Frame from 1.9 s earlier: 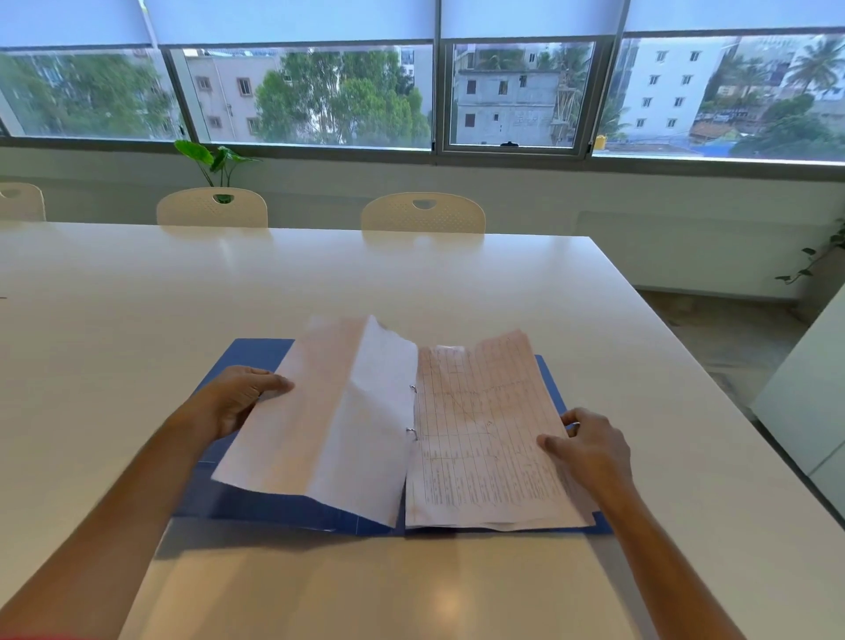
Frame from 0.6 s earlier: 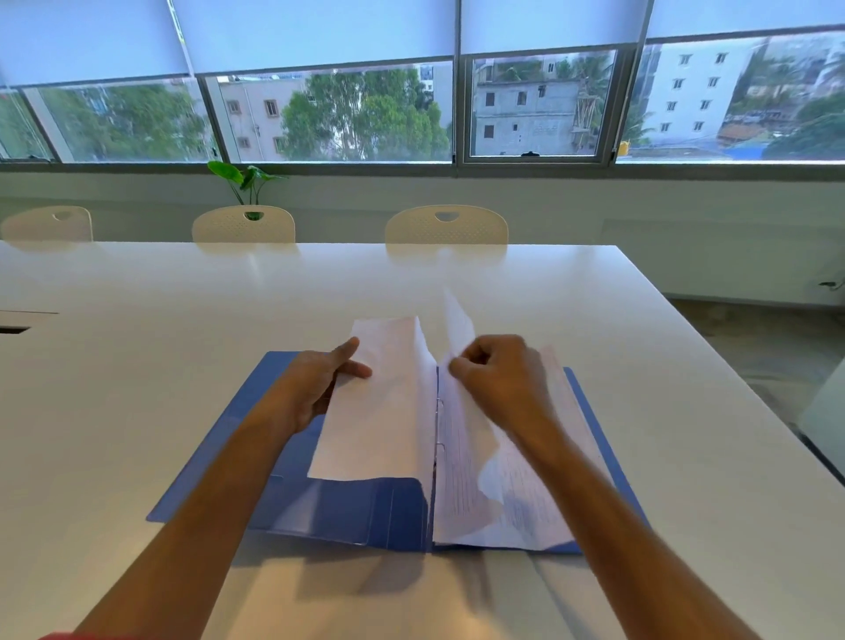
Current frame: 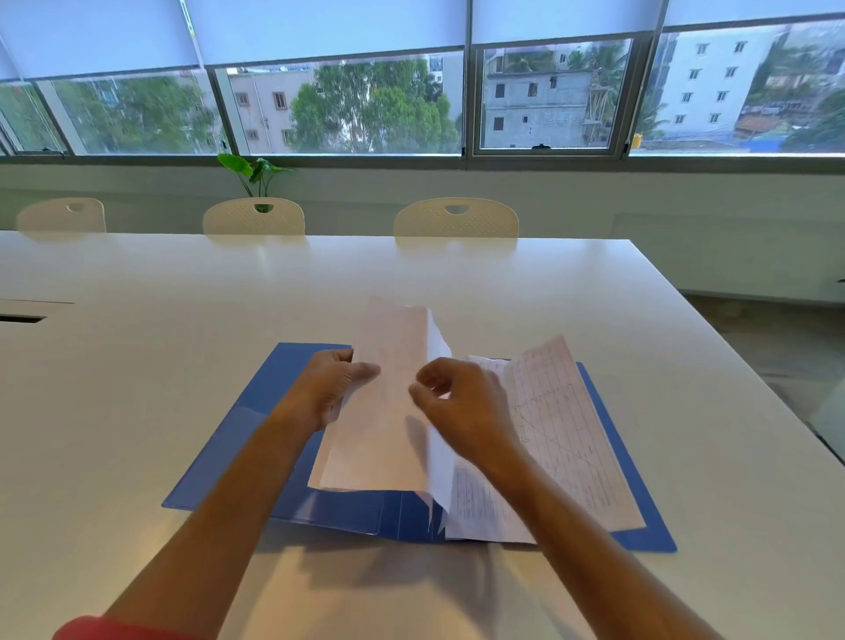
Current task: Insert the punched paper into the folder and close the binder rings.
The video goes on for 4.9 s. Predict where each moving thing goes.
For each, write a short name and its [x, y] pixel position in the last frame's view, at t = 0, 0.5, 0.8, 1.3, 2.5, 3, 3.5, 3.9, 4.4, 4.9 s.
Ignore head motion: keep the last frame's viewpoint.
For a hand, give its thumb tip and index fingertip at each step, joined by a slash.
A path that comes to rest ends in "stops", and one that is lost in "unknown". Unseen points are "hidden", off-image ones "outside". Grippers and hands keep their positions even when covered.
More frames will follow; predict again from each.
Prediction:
stack of punched paper sheets: [456, 429] [455, 431] [455, 431] [453, 430] [451, 432] [449, 431] [427, 411] [398, 409] [399, 406] [431, 425]
left hand: [376, 374]/[380, 368] [355, 375]/[333, 333] [354, 378]/[349, 338] [349, 374]/[357, 352] [354, 365]/[346, 373] [333, 362]/[331, 372] [348, 342]/[356, 349] [397, 329]/[395, 355] [354, 368]/[346, 376] [306, 392]/[293, 386]
right hand: [409, 381]/[413, 373] [585, 428]/[613, 415] [590, 438]/[596, 433] [595, 404]/[605, 416] [540, 392]/[558, 368] [586, 429]/[586, 452] [487, 344]/[500, 377] [391, 349]/[403, 388] [447, 355]/[455, 390] [570, 388]/[561, 396]

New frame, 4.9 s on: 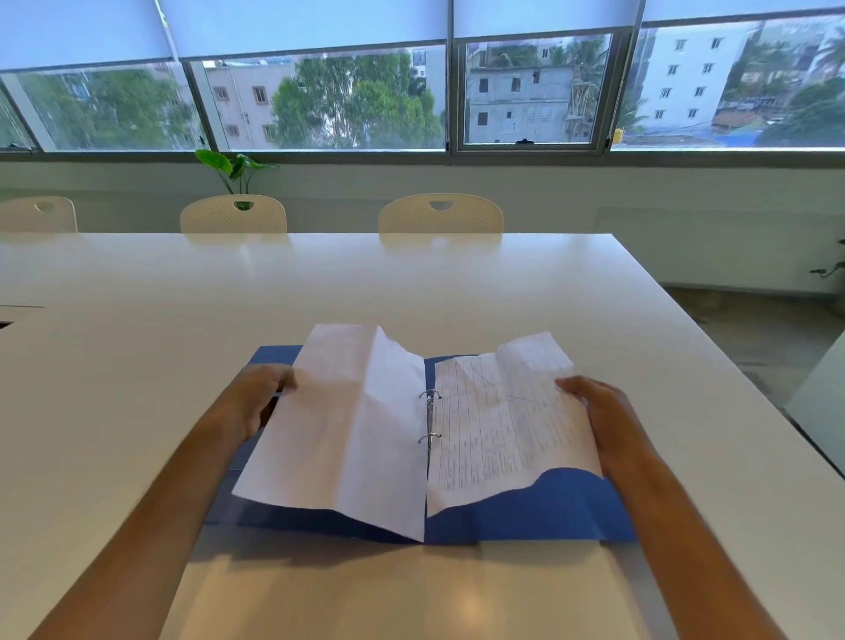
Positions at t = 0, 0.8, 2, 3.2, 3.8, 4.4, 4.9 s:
stack of punched paper sheets: [416, 425] [381, 400] [520, 440] [520, 443] [522, 444] [549, 538] [549, 538]
left hand: [288, 395]/[273, 389] [345, 321]/[356, 334] [433, 425]/[430, 410] [454, 455]/[442, 416] [442, 440]/[439, 420] [250, 393]/[221, 379] [229, 293]/[251, 292]
right hand: [554, 384]/[545, 392] [356, 344]/[349, 366] [575, 415]/[562, 406] [486, 424]/[501, 387] [477, 433]/[485, 398] [478, 433]/[487, 399] [477, 433]/[495, 394]

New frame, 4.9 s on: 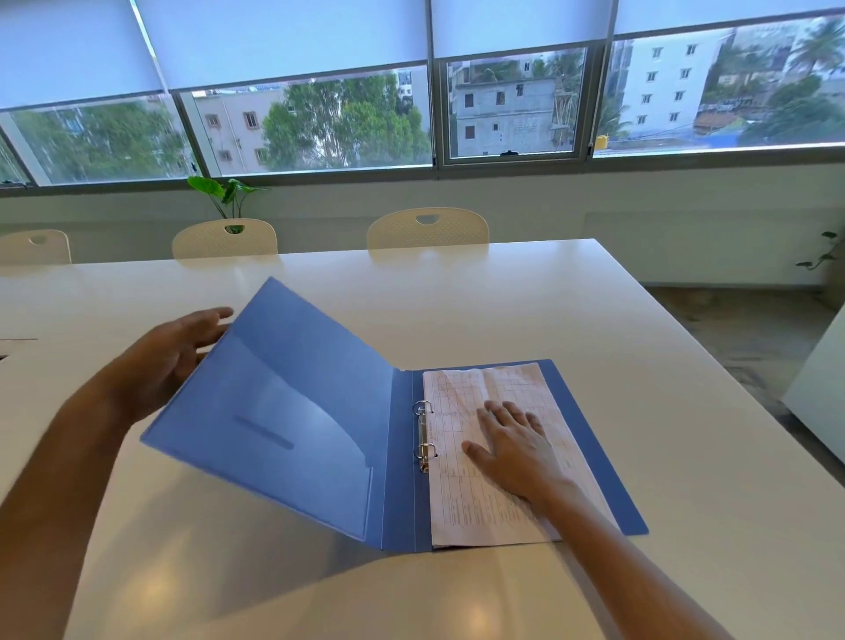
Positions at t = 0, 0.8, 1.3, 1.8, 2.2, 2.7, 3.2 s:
blue ring binder: [400, 442] [486, 401] [515, 433] [506, 441] [504, 437] [504, 432] [504, 423]
left hand: [213, 316]/[236, 313] [463, 394]/[449, 354] [491, 425]/[469, 387] [492, 440]/[472, 400] [491, 435]/[472, 395] [492, 426]/[470, 388] [491, 409]/[468, 373]
right hand: [465, 441]/[481, 401] [543, 372]/[521, 374] [573, 364]/[574, 366] [540, 443]/[564, 417] [538, 439]/[560, 414] [536, 429]/[566, 395] [534, 400]/[578, 351]

